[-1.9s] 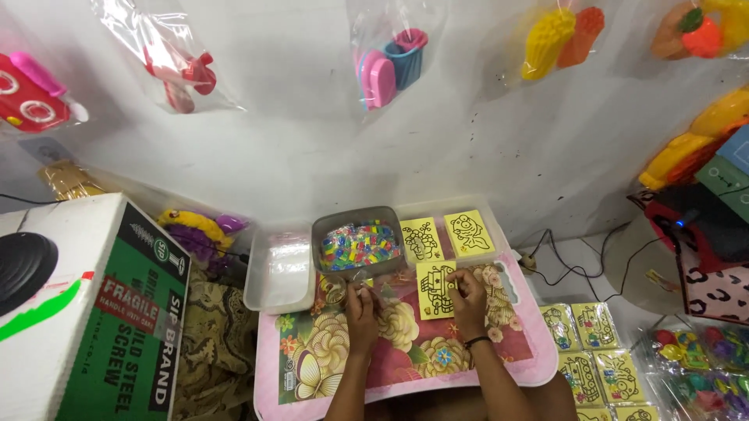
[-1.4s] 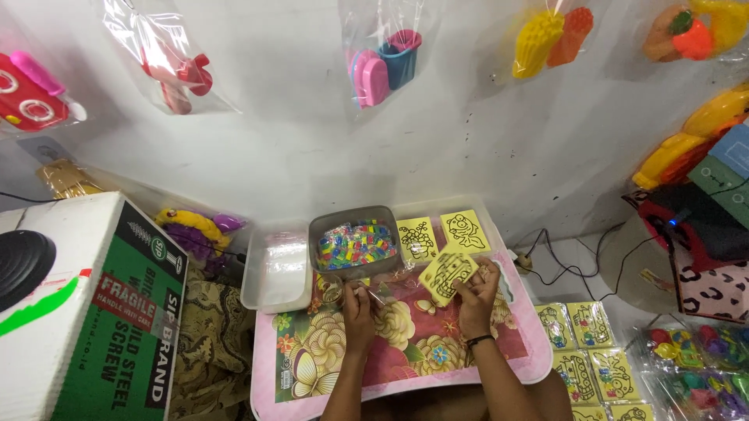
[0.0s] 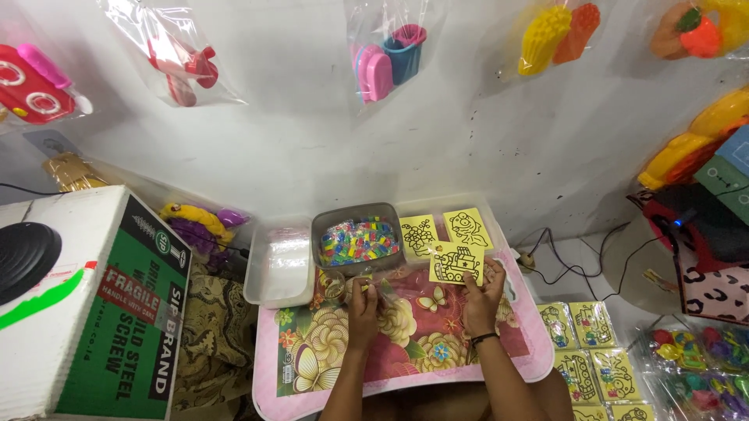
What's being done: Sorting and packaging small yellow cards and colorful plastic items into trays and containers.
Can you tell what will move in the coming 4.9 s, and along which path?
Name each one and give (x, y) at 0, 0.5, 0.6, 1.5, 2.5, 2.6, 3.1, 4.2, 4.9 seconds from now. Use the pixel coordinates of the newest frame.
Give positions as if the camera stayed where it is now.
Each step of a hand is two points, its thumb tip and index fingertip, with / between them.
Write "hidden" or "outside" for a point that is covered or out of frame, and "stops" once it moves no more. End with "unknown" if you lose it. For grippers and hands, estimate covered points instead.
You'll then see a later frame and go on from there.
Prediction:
yellow card with ship drawing: (456, 263) (457, 261) (457, 261) (453, 264) (443, 272) (443, 273) (433, 275) (410, 278) (405, 281)
clear plastic sleeve: (380, 284) (384, 283) (384, 283) (389, 281) (394, 283) (394, 284) (402, 282) stops
left hand: (372, 286)/(377, 287) (376, 286)/(379, 286) (377, 286)/(378, 285) (383, 290)/(380, 286) (389, 290)/(386, 287) (389, 290)/(387, 289) (382, 287)/(387, 293) (383, 292)/(380, 288) (385, 293)/(381, 288)
right hand: (467, 274)/(485, 259) (468, 272)/(486, 257) (467, 273)/(485, 257) (463, 277)/(482, 257) (452, 274)/(471, 258) (447, 276)/(470, 258) (450, 275)/(450, 271) (439, 276)/(437, 270) (429, 283)/(432, 272)

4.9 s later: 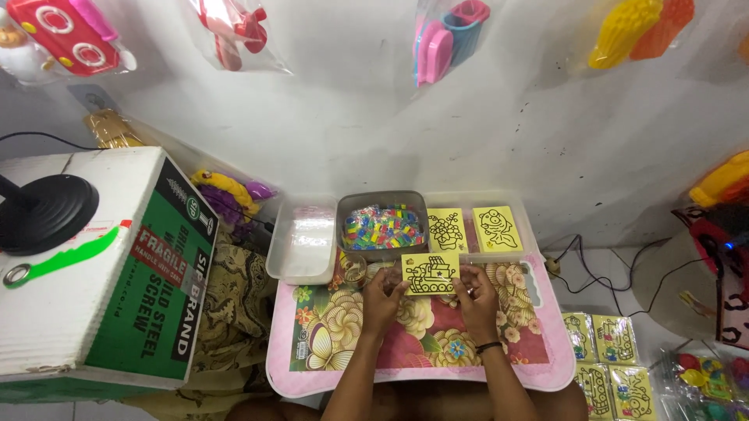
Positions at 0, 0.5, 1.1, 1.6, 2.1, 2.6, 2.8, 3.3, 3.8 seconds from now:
yellow card with ship drawing: (431, 274) (426, 276) (423, 276) (422, 278) (418, 277) (418, 277) (417, 277) stops
left hand: (410, 283)/(406, 278) (409, 285)/(405, 283) (417, 279)/(409, 284) (419, 279)/(408, 287) (410, 279)/(391, 260) stops
right hand: (455, 279)/(459, 268) (454, 281)/(456, 267) (449, 282)/(450, 277) (450, 280)/(453, 273) (445, 286)/(449, 270) (446, 284)/(448, 272) stops

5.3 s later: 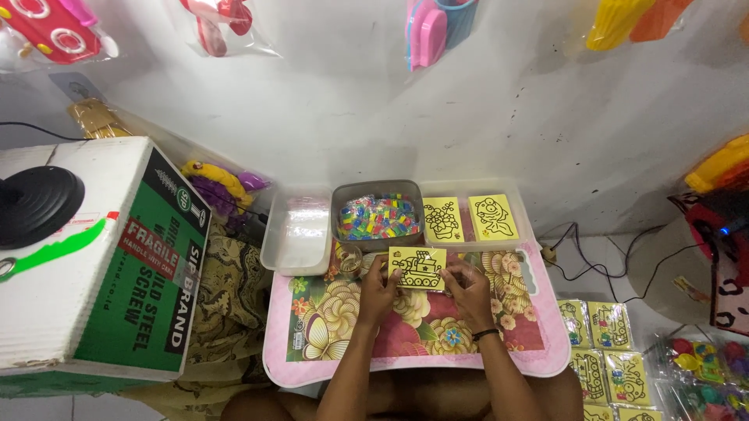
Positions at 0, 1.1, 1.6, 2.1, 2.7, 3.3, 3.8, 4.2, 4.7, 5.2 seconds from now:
yellow card with ship drawing: (417, 268) (413, 272) (413, 274) (413, 276) (413, 274) (408, 278) (398, 284) (397, 289) stops
clear plastic sleeve: (425, 269) (426, 271) (424, 273) (426, 275) (426, 273) (427, 275) (415, 280) hidden hidden hidden
left hand: (396, 269)/(399, 260) (397, 267)/(400, 266) (396, 270)/(401, 268) (397, 272)/(400, 266) (396, 270)/(396, 261) (389, 277)/(391, 265) (383, 285)/(385, 276) (379, 288)/(389, 278) (384, 285)/(388, 268) (384, 281)/(387, 264)
right hand: (442, 273)/(443, 275) (440, 271)/(441, 269) (439, 274)/(440, 270) (445, 274)/(441, 261) (456, 264)/(445, 265) (470, 264)/(466, 249) (454, 243)/(450, 241) (368, 281)/(337, 249) (364, 269)/(364, 262) (366, 261)/(359, 261)

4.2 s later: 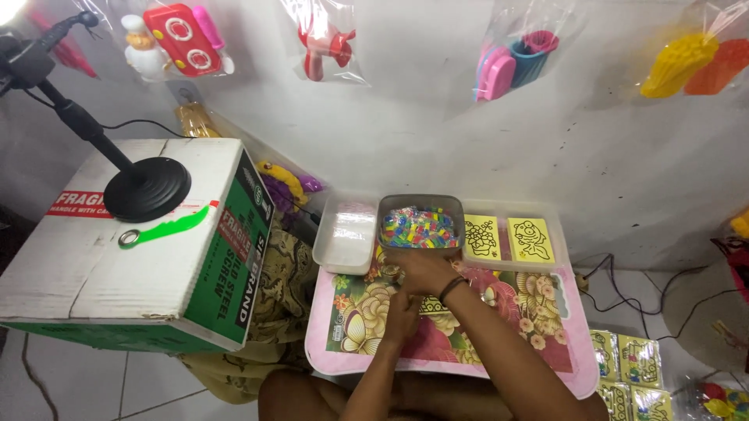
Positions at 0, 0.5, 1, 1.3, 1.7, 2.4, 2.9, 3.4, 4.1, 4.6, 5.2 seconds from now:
left hand: (414, 297)/(423, 288) (417, 294)/(423, 278) (419, 291)/(423, 275) (419, 293)/(415, 271) (416, 293)/(415, 270) (417, 291)/(413, 269) (420, 291)/(423, 276) (423, 291)/(427, 279) (427, 294)/(427, 285) stops
right hand: (408, 288)/(381, 255) (402, 276)/(401, 270) (407, 270)/(400, 268) (405, 267)/(399, 267) (404, 271)/(395, 266) (400, 267)/(395, 269) (482, 253)/(478, 248) (523, 283)/(519, 286) (511, 293)/(513, 288) (504, 294)/(506, 293) (503, 292)/(507, 292)

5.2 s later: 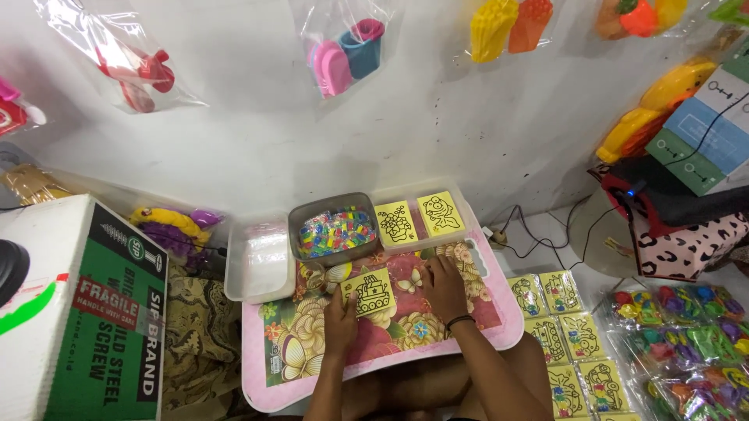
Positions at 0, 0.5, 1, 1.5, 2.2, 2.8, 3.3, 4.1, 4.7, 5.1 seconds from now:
right hand: (423, 271)/(427, 270) (424, 273)/(427, 275) (424, 272)/(428, 274) (427, 272)/(430, 273) (427, 273)/(434, 273) (427, 273)/(429, 254) (431, 266)/(430, 258) (437, 270)/(436, 264) stops

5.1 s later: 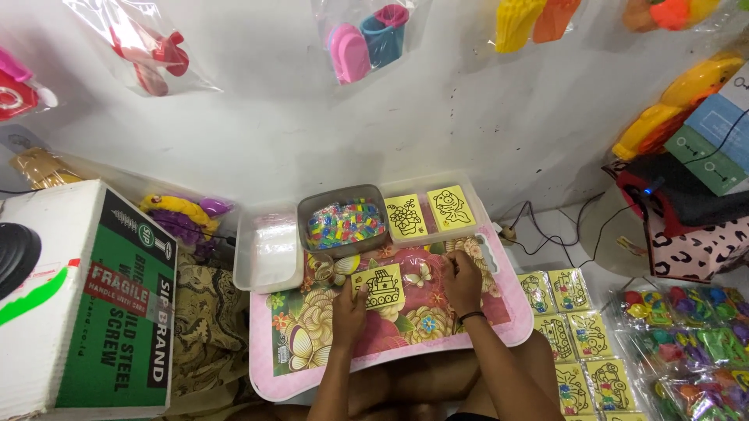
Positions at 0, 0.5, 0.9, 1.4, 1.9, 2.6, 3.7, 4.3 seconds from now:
left hand: (365, 287)/(365, 286) (365, 287)/(364, 285) (362, 286)/(364, 285) (362, 286)/(363, 284) (353, 285)/(362, 282) (349, 285)/(354, 273) (373, 297)/(366, 296) (373, 297)/(367, 296)
right hand: (446, 265)/(447, 260) (445, 265)/(445, 261) (440, 265)/(440, 258) (440, 269)/(429, 263) (433, 275)/(426, 268) (393, 289)/(395, 279) (397, 300)/(398, 291) (394, 293)/(397, 289)

